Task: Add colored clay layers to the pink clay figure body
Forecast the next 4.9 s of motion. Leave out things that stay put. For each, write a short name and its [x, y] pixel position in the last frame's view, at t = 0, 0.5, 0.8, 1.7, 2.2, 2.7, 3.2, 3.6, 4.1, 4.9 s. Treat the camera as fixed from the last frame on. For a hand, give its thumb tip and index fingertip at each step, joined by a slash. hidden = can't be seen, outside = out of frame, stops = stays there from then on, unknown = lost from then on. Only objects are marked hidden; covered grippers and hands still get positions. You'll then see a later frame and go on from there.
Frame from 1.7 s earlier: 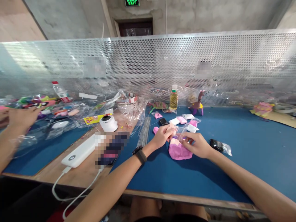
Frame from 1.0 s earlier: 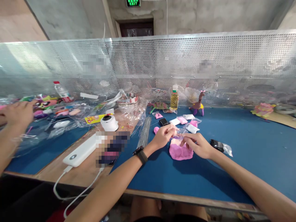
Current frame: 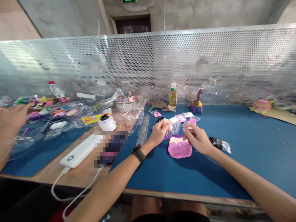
pink clay figure body with peach and purple bands: [179, 148] [179, 148] [179, 148] [182, 148] [189, 150] [181, 143] [173, 137] stops
peach clay in a small clear bag: [169, 126] [156, 130] [149, 131] stops
left hand: [169, 125]/[167, 130] [160, 128]/[166, 125] [174, 136]/[177, 138] [183, 141]/[182, 134] [184, 159]/[193, 141] [175, 141]/[179, 138] [170, 124]/[173, 127] [169, 123]/[173, 124] [170, 126]/[172, 129] [171, 126]/[172, 129]
right hand: [184, 130]/[184, 132] [190, 126]/[190, 128] [186, 130]/[187, 133] [187, 127]/[186, 131] [185, 127]/[186, 130] [187, 125]/[185, 130] [183, 130]/[182, 130] [183, 129]/[183, 132] [182, 130]/[182, 135] [182, 130]/[182, 138]

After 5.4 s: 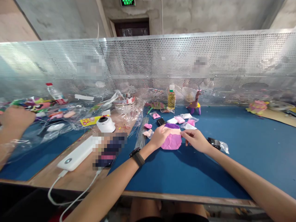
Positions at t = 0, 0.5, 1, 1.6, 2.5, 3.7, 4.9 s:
pink clay figure body with peach and purple bands: [172, 137] [172, 138] [172, 138] [171, 138] [172, 138] [175, 138] [178, 136]
left hand: [170, 129]/[171, 131] [171, 130]/[172, 131] [171, 130]/[173, 131] [171, 130]/[171, 133] [172, 132]/[170, 135] [176, 130]/[176, 131] [166, 123]/[168, 127]

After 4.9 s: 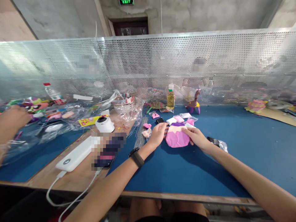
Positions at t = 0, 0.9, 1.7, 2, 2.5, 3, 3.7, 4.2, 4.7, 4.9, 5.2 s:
pink clay figure body with peach and purple bands: [178, 136] [179, 147] [179, 147] [179, 147] [179, 147] [179, 147] [179, 147] [180, 146] [180, 143] [177, 141] [174, 140]
peach clay in a small clear bag: [147, 133] [163, 131] [170, 133] [173, 136] [173, 129] [165, 124] [167, 133] hidden hidden hidden hidden
left hand: [166, 123]/[167, 126] [164, 120]/[161, 131] [171, 125]/[168, 131] [173, 125]/[170, 132] [179, 132]/[176, 132] [166, 122]/[165, 127] [171, 132]/[171, 129] [178, 144]/[175, 137] [177, 132]/[178, 132] [174, 128]/[175, 129] [171, 124]/[172, 128]
right hand: [180, 130]/[185, 136] [175, 137]/[172, 138] [177, 134]/[175, 135] [175, 137]/[172, 137] [178, 134]/[178, 138] [183, 126]/[183, 131] [182, 128]/[181, 133] [184, 130]/[185, 136] [189, 120]/[187, 125] [187, 121]/[185, 125] [184, 126]/[182, 124]

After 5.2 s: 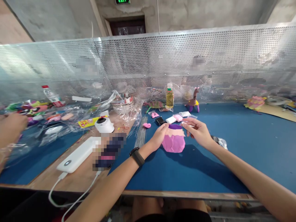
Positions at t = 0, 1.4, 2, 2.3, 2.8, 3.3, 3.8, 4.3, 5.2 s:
pink clay figure body with peach and purple bands: [174, 139] [172, 136] [171, 135] [171, 135] [171, 135] [170, 134] [171, 136] stops
left hand: [170, 123]/[172, 126] [167, 121]/[167, 129] [166, 121]/[165, 129] [166, 121]/[165, 129] [166, 121]/[165, 129] [164, 120]/[163, 128] [167, 122]/[166, 130] [167, 122]/[166, 130] [168, 122]/[169, 130]
right hand: [183, 125]/[181, 122] [180, 129]/[182, 134] [180, 130]/[180, 130] [181, 128]/[182, 130] [180, 129]/[180, 132] [185, 125]/[183, 126] [184, 125]/[180, 125] [183, 126]/[181, 129] [181, 127]/[181, 132]

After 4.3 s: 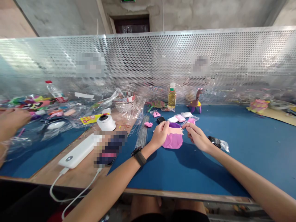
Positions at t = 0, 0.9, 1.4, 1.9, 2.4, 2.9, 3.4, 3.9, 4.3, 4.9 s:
left hand: [169, 122]/[167, 130] [171, 122]/[170, 130] [171, 122]/[171, 130] [171, 123]/[170, 131] [172, 123]/[170, 131] [172, 123]/[170, 131] [172, 123]/[170, 131] [172, 123]/[170, 131] [173, 124]/[171, 132] [175, 125]/[174, 130]
right hand: [186, 126]/[182, 129] [183, 128]/[183, 133] [183, 128]/[183, 132] [183, 128]/[183, 133] [181, 131]/[183, 132] [182, 129]/[182, 133] stops

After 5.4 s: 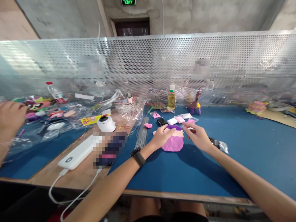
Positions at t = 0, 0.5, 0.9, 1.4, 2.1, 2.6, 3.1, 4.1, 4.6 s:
right hand: [184, 128]/[182, 124] [183, 131]/[185, 135] [185, 129]/[186, 134] [182, 131]/[183, 132] [183, 131]/[185, 138] stops

